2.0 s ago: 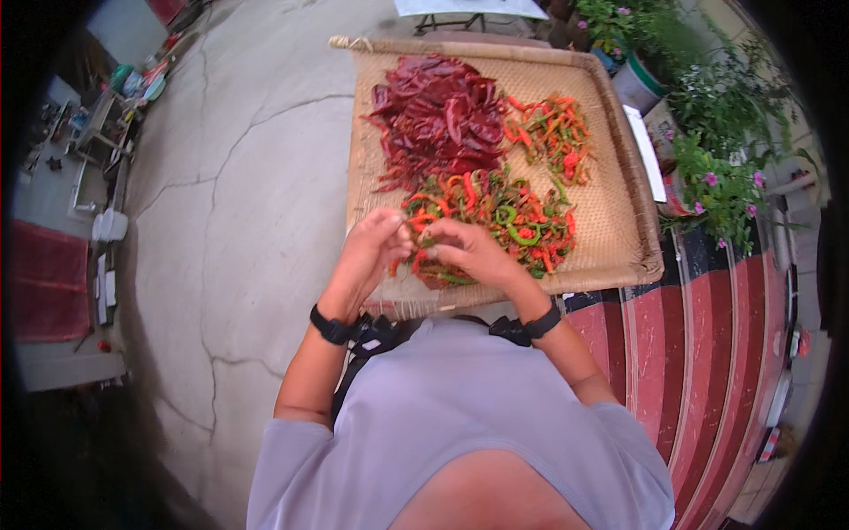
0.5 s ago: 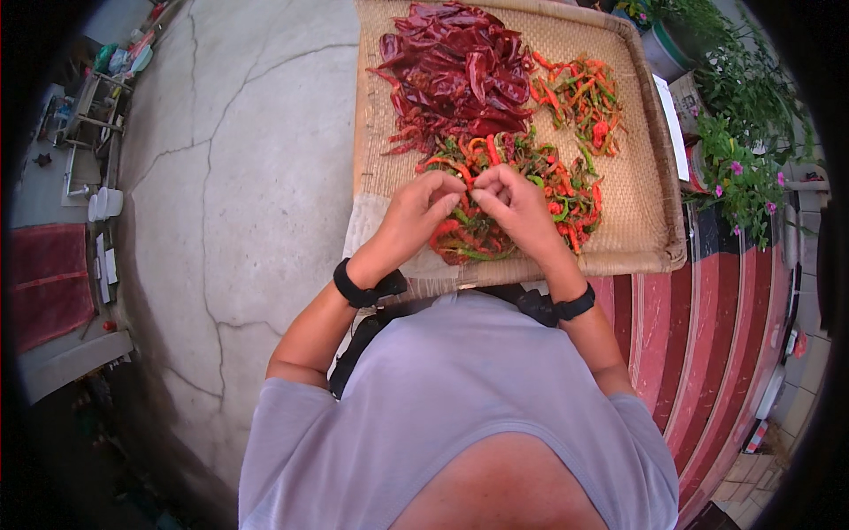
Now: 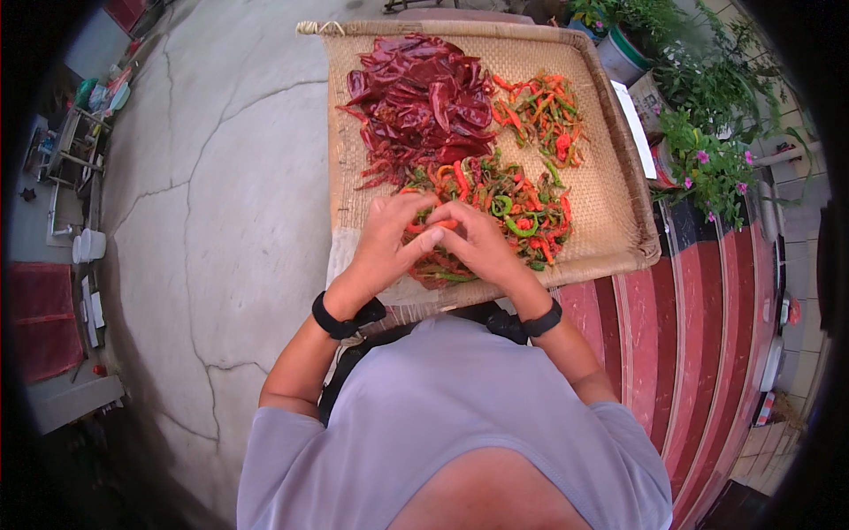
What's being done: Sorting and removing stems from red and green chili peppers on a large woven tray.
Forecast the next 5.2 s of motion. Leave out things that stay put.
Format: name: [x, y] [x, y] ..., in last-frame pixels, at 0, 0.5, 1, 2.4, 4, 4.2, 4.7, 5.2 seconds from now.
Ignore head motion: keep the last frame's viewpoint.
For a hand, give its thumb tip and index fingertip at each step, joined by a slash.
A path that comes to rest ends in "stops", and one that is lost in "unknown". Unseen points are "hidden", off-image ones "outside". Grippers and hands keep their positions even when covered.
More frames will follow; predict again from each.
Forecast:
long bright red chili: [462, 179] [462, 179] [462, 179] [462, 179] [448, 165] [486, 159] [538, 171] [586, 164]
orange-red chili with greenish end: [444, 225] [464, 226] [469, 239] hidden hidden hidden hidden hidden
left hand: [430, 226]/[429, 193] [415, 236]/[423, 238] [439, 265]/[454, 271] [458, 190]/[458, 192] [439, 208]/[435, 189] [456, 223]/[464, 218] [445, 234]/[452, 239] [430, 237]/[437, 236]
right hand: [435, 233]/[437, 224] [468, 224]/[459, 220] [468, 236]/[455, 236] [471, 209]/[461, 194] [469, 188]/[460, 182] [477, 183]/[462, 181] [551, 160]/[536, 159] [463, 170]/[460, 153]

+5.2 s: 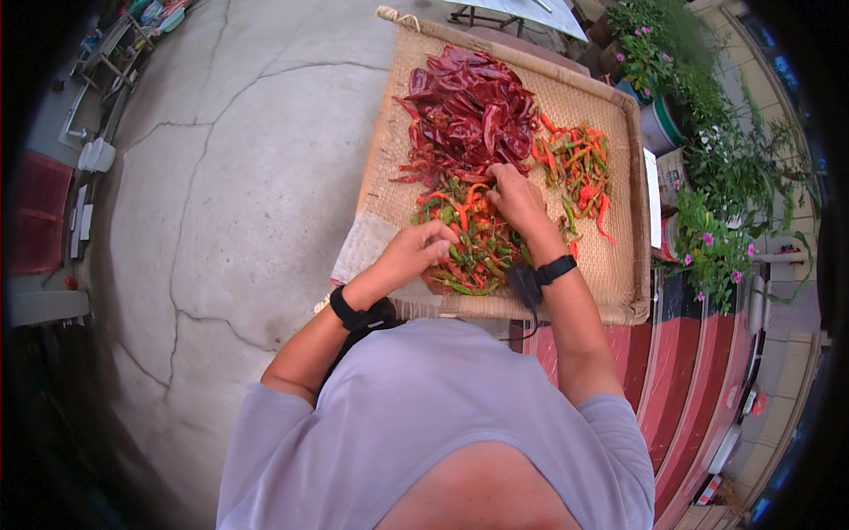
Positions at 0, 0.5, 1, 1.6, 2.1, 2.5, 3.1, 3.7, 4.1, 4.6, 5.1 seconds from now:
slender brownish-orange chili: hidden [489, 188] [505, 211] [567, 218] hidden hidden hidden hidden hidden hidden hidden
left hand: [448, 245]/[454, 246] [451, 246]/[457, 245] [475, 244]/[471, 250] [469, 256]/[461, 261] [445, 267]/[444, 260] [452, 255]/[448, 252] [467, 231]/[463, 239] [437, 217]/[449, 227] [443, 248]/[447, 243] [448, 254]/[453, 250] [449, 252]/[454, 242]
right hand: [490, 192]/[493, 175] [493, 193]/[496, 183] [500, 218]/[495, 215] [571, 222]/[562, 219] [494, 242]/[504, 225] [487, 248]/[497, 246] [488, 249]/[497, 241] [499, 244]/[494, 234] [509, 239]/[514, 228] [485, 245]/[483, 235] [493, 241]/[491, 231]

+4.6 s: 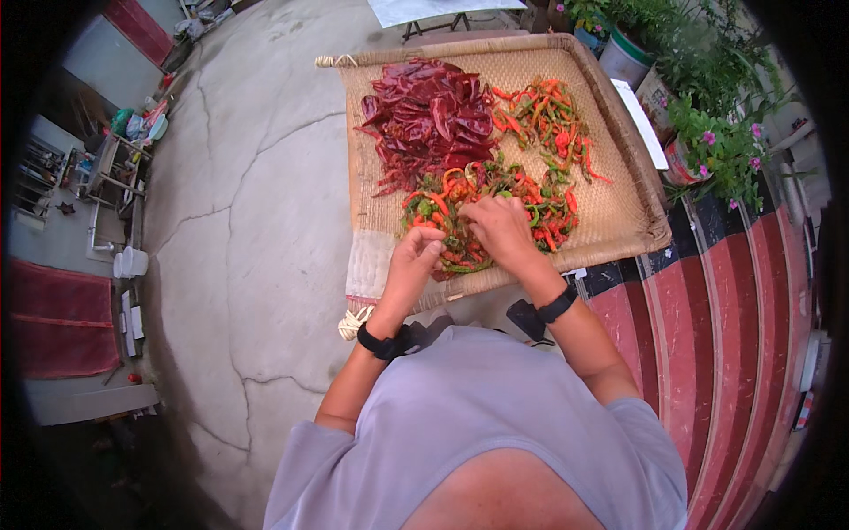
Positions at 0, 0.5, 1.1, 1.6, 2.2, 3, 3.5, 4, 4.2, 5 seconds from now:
short red chili: hidden hidden [463, 219] [469, 233] [569, 151] hidden hidden hidden hidden hidden
curved orange chili: [432, 197] [432, 197] [432, 197] [432, 197] [442, 204] [440, 207] [543, 145] hidden hidden hidden
small yellow-green chili: hidden hidden hidden hidden hidden hidden [417, 197] [440, 200] [439, 204] hidden
left hand: [437, 242]/[442, 238] [437, 240]/[440, 230] [458, 226]/[449, 200] [436, 211]/[453, 223] [424, 212]/[429, 197] [414, 202]/[413, 193] [425, 212]/[419, 193] [427, 201]/[425, 203] [421, 196]/[425, 203] [436, 210]/[441, 209]
right hand: [474, 224]/[468, 216] [477, 217]/[471, 208] [470, 218]/[471, 203] [468, 246]/[467, 229] [536, 182]/[542, 164] [450, 218]/[447, 209] [558, 167]/[557, 161] [473, 203]/[470, 186] [445, 214]/[437, 199] [471, 208]/[475, 199]

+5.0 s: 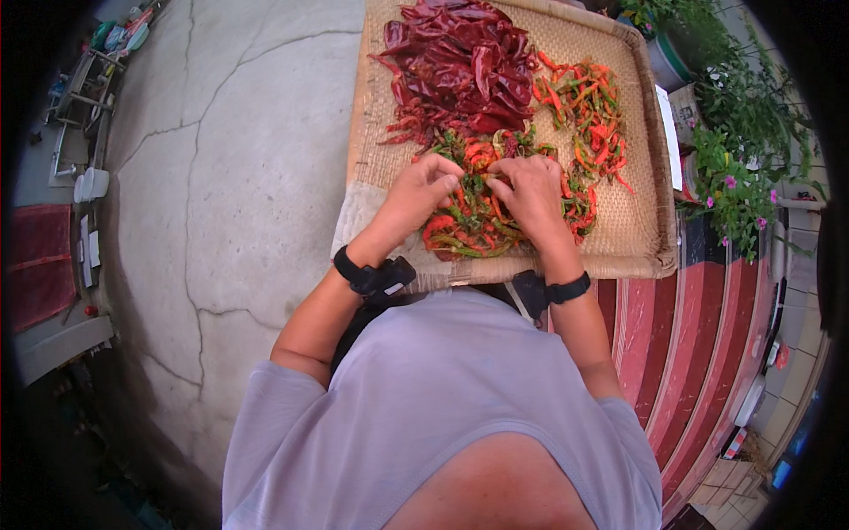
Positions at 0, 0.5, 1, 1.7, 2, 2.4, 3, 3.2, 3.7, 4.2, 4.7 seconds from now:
long yellowish-green chili: [488, 176] [506, 173] [518, 155] hidden hidden hidden hidden hidden hidden hidden hidden
wrinkled orange-yellow chili: [479, 155] [479, 155] [479, 155] [482, 157] [494, 159] [469, 199] hidden hidden hidden hidden hidden
short green chili: hidden hidden hidden hidden hidden hidden hidden hidden [514, 204] [467, 184] [612, 149]
left hand: [456, 178]/[459, 177] [480, 190]/[481, 165] [468, 179]/[469, 179] [448, 218]/[453, 206] [460, 198]/[457, 181] [452, 192]/[468, 188] [445, 201]/[439, 181] [440, 191]/[426, 179] [438, 183]/[427, 177] [459, 192]/[456, 180] [469, 242]/[457, 211]
right hand: [492, 181]/[497, 172] [519, 183]/[522, 178] [563, 161]/[554, 159] [494, 166]/[491, 149] [506, 172]/[506, 154] [484, 201]/[475, 188] [602, 189]/[605, 175] [566, 204]/[569, 186] [527, 214]/[522, 197] [474, 193]/[473, 177] [617, 155]/[624, 146]

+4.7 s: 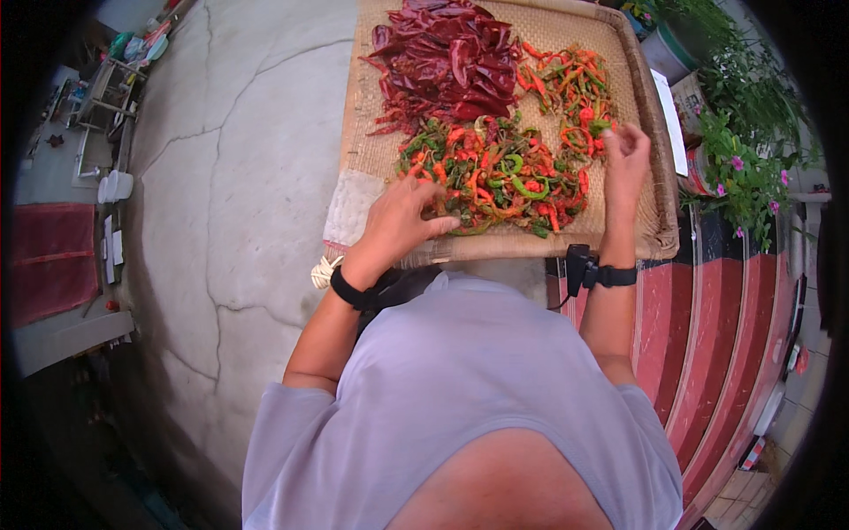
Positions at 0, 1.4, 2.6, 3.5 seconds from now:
curled green and red chili: hidden [455, 192] [617, 174] [617, 174]
left hand: [452, 222]/[439, 193] [426, 176]/[426, 166] [487, 186]/[491, 167] [480, 189]/[480, 182]
right hand: [603, 132]/[611, 122] [471, 198]/[466, 189] [534, 175]/[544, 166] [512, 185]/[509, 187]

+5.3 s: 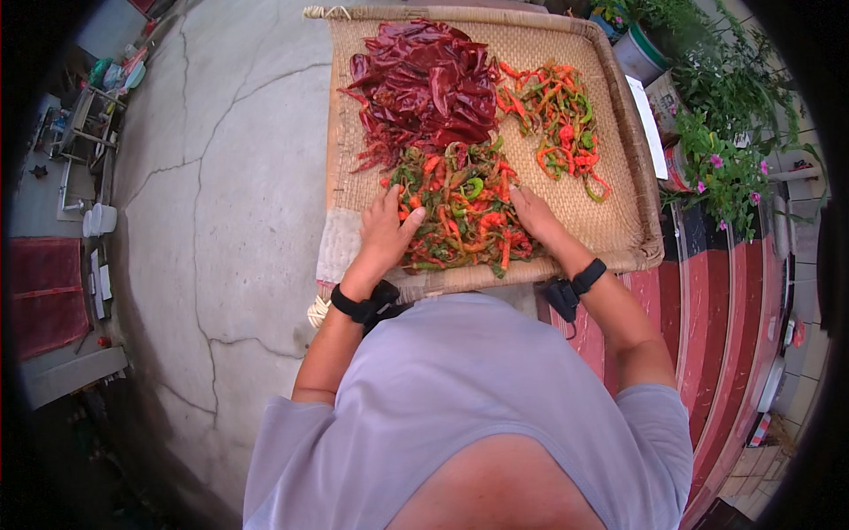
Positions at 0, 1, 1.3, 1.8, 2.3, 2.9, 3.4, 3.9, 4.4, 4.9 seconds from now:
thin reddish-green chili: hidden [474, 152] [459, 170] hidden hidden hidden hidden hidden hidden hidden
left hand: [421, 214]/[394, 185] [404, 209]/[392, 189] [441, 185]/[436, 167] [437, 156]/[436, 152] [457, 169]/[451, 163] [470, 194]/[475, 178] [494, 211]/[502, 178] [460, 215]/[466, 202] [438, 215]/[439, 209] [447, 224]/[448, 203]
right hand: [508, 187]/[516, 198] [481, 156]/[477, 146] [471, 173]/[473, 165] [532, 173]/[531, 166] [550, 189]/[549, 181] [537, 200]/[540, 191] [532, 206]/[533, 198] [488, 214]/[489, 211] [478, 218]/[483, 207] [482, 209]/[479, 209]

